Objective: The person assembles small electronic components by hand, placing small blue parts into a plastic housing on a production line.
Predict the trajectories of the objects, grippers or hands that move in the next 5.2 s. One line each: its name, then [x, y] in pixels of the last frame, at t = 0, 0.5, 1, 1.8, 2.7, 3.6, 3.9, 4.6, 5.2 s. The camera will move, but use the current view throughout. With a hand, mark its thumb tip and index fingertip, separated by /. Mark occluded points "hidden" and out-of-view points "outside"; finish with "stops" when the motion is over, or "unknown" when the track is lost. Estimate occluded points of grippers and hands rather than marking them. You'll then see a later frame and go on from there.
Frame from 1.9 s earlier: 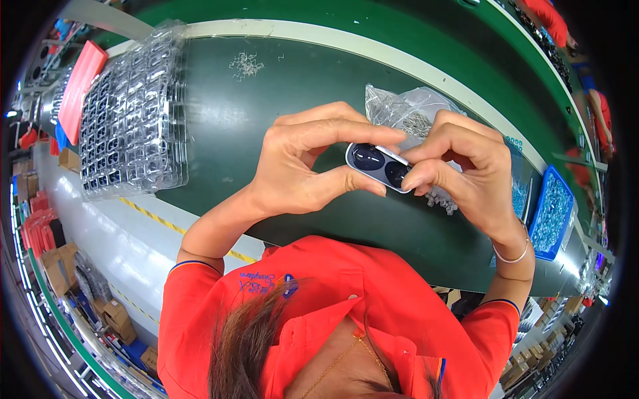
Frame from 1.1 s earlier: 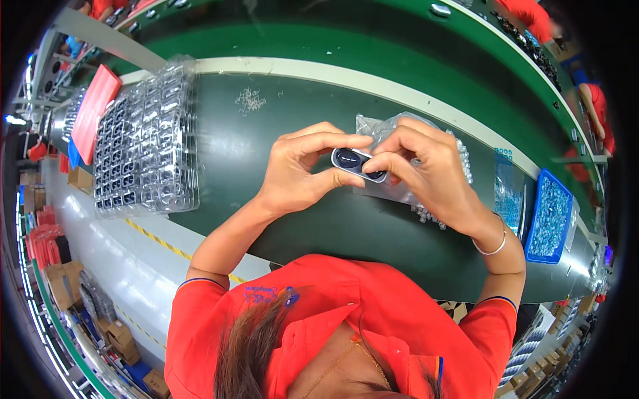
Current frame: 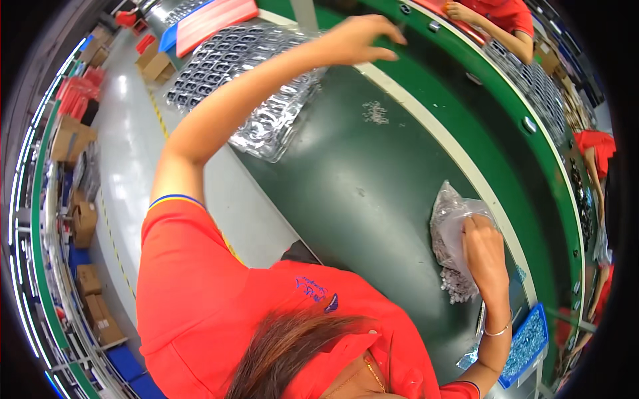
earbud charging case housing: hidden [239, 83] [233, 81] [471, 177] [467, 190] [463, 202] [470, 137] [463, 74] [463, 74]
thin metal hinge pin: hidden hidden hidden [483, 187] [474, 198] hidden hidden hidden hidden
left hand: [395, 57]/[402, 41] [238, 89]/[245, 81] [233, 85]/[238, 77] [461, 191]/[471, 152] [448, 209]/[473, 174] [444, 223]/[466, 195] [467, 150]/[473, 124] [454, 76]/[455, 57] [224, 98]/[232, 89]
right hand: [470, 235]/[470, 231] [480, 247]/[478, 244] [475, 249]/[473, 246] [492, 206]/[494, 190] [480, 215]/[481, 195] [467, 223]/[465, 216] [482, 217]/[478, 208] [467, 237]/[466, 232] [486, 237]/[483, 232]

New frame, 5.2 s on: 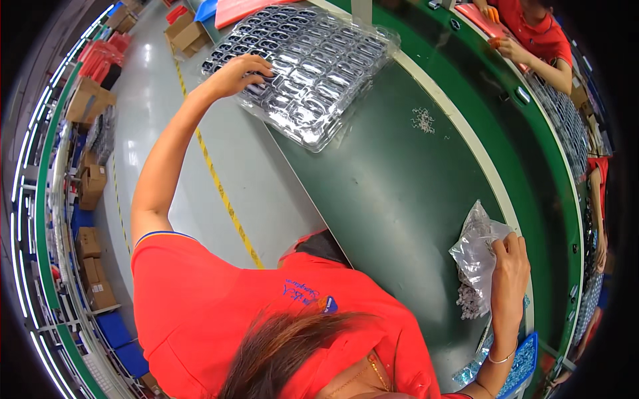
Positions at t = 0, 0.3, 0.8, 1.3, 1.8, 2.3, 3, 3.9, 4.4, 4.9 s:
earbud charging case housing: [260, 74] [260, 67] [492, 195] [501, 202] [500, 205] [490, 224] [488, 216] [495, 206] [484, 233] [476, 240]
thin metal hinge pin: hidden hidden [499, 201] [496, 212] [492, 215] [487, 235] [482, 220] [480, 188] [485, 221] hidden
left hand: [259, 81]/[269, 73] [259, 71]/[267, 65] [474, 204]/[492, 172] [479, 211]/[499, 181] [475, 217]/[498, 188] [468, 234]/[490, 210] [469, 225]/[490, 204] [474, 224]/[492, 185] [469, 246]/[491, 182] [458, 254]/[492, 193]
right hand: [504, 256]/[502, 251] [514, 256]/[515, 253] [513, 217]/[516, 205] [511, 230]/[513, 215] [509, 235]/[509, 220] [494, 240]/[498, 229] [494, 239]/[497, 226] [515, 220]/[516, 214] [503, 212]/[500, 198] [488, 237]/[489, 215]

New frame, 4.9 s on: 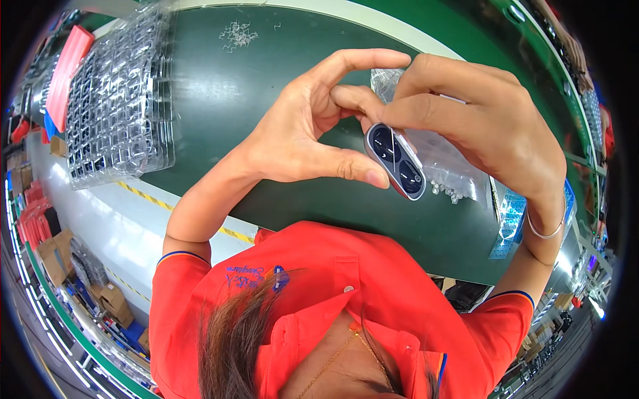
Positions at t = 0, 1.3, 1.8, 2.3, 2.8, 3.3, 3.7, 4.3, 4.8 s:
earbud charging case housing: [395, 161] outside outside outside hidden hidden hidden hidden hidden
earbud charging case housing: hidden hidden hidden [88, 176] [205, 98] [357, 91] [344, 105] [348, 113] [361, 134]
thin metal hinge pin: hidden hidden hidden hidden [413, 103] [433, 108] [418, 108] [397, 109] hidden
left hand: [379, 193]/[391, 57] outside [88, 128]/[88, 124] [106, 165]/[102, 161] [226, 99]/[216, 47] [325, 113]/[360, 59] [317, 122]/[351, 57] [338, 159]/[354, 77] [340, 171]/[362, 94]
right hand: [418, 140]/[397, 107] [479, 140]/[477, 137] [466, 139]/[464, 138] [397, 159]/[396, 157] [433, 114]/[428, 106] [461, 129]/[456, 124] [451, 126]/[443, 120] [430, 125]/[426, 124] [414, 142]/[412, 129]

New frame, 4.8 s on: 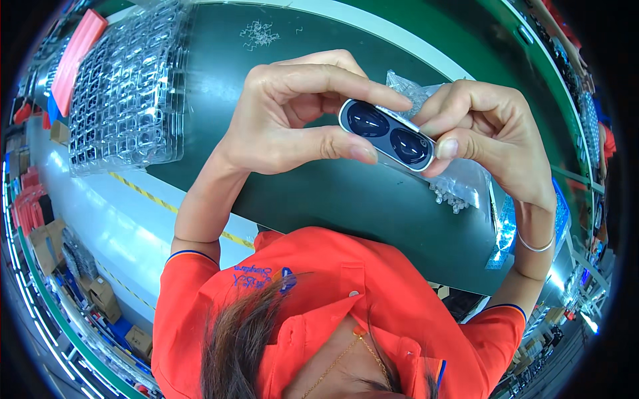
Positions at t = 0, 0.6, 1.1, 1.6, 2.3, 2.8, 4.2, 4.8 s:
earbud charging case housing: [387, 135] [387, 140] [388, 135] [397, 104] outside outside hidden hidden
earbud charging case housing: hidden hidden hidden hidden hidden hidden [276, 34] [415, 84]
left hand: [365, 170]/[390, 98] [364, 168]/[393, 112] [363, 161]/[391, 103] [377, 130]/[393, 72] outside [93, 75]/[92, 66] [281, 59]/[268, 10] [391, 106]/[396, 39]
right hand: [435, 146]/[434, 134] [419, 145]/[421, 145] [419, 140]/[419, 137] [461, 131]/[455, 121] [444, 150]/[437, 142] [460, 131]/[465, 131] [488, 119]/[496, 115] [473, 118]/[473, 98]

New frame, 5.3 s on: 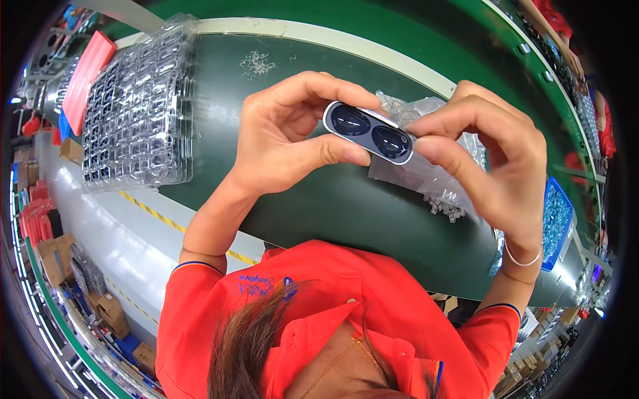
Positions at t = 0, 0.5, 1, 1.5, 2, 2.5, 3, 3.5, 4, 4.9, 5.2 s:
earbud charging case housing: [368, 133] [378, 143] [377, 156] [379, 157] outside outside outside hidden hidden hidden hidden
earbud charging case housing: hidden hidden hidden hidden hidden hidden [108, 107] [106, 102] [320, 86] [359, 110] [364, 128]
thin metal hinge pin: hidden hidden hidden hidden hidden hidden hidden hidden [402, 83] [397, 106] [402, 124]
left hand: [362, 161]/[366, 98] [376, 173]/[370, 113] [370, 181]/[377, 125] [372, 185]/[377, 124] outside outside [108, 106]/[109, 98] [109, 102]/[108, 95] [320, 108]/[303, 49] [352, 134]/[349, 69] [364, 156]/[360, 92]
right hand: [430, 146]/[427, 131] [420, 149]/[420, 132] [413, 160]/[413, 146] [406, 155]/[404, 142] [441, 95]/[433, 94] [428, 177]/[426, 173] [376, 191]/[379, 191] [371, 172]/[376, 169] [422, 100]/[408, 82] [422, 126]/[404, 101] [421, 141]/[410, 119]

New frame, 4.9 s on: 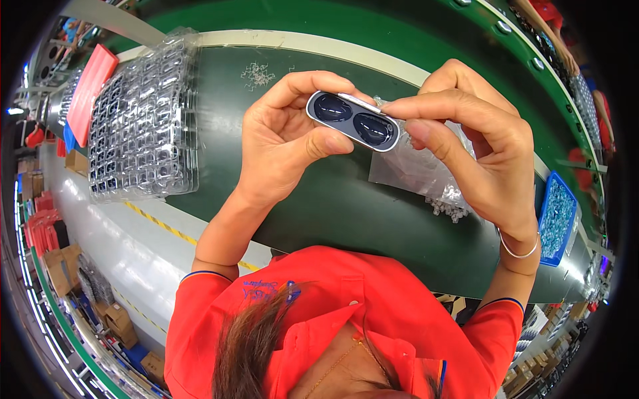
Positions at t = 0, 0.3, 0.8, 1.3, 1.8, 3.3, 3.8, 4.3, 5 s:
earbud charging case housing: [353, 121] [360, 137] [379, 157] [380, 151] outside hidden hidden hidden hidden
earbud charging case housing: hidden hidden hidden hidden hidden [109, 94] [333, 89] [399, 133] [389, 139]
thin metal hinge pin: [389, 115] [395, 131] hidden hidden hidden hidden hidden hidden hidden
thin metal hinge pin: hidden hidden hidden hidden hidden hidden hidden [436, 129] [422, 134]
left hand: [348, 144]/[343, 82] [361, 163]/[355, 103] [372, 177]/[377, 132] [371, 172]/[376, 122] outside [113, 95]/[110, 88] [340, 106]/[338, 68] [398, 157]/[397, 101] [390, 168]/[388, 103]
right hand: [414, 132]/[395, 109] [415, 146]/[402, 126] [403, 160]/[401, 146] [404, 153]/[400, 138] [436, 151]/[433, 142] [454, 164]/[446, 155] [466, 156]/[464, 151] [454, 138]/[451, 126] [442, 146]/[432, 130]

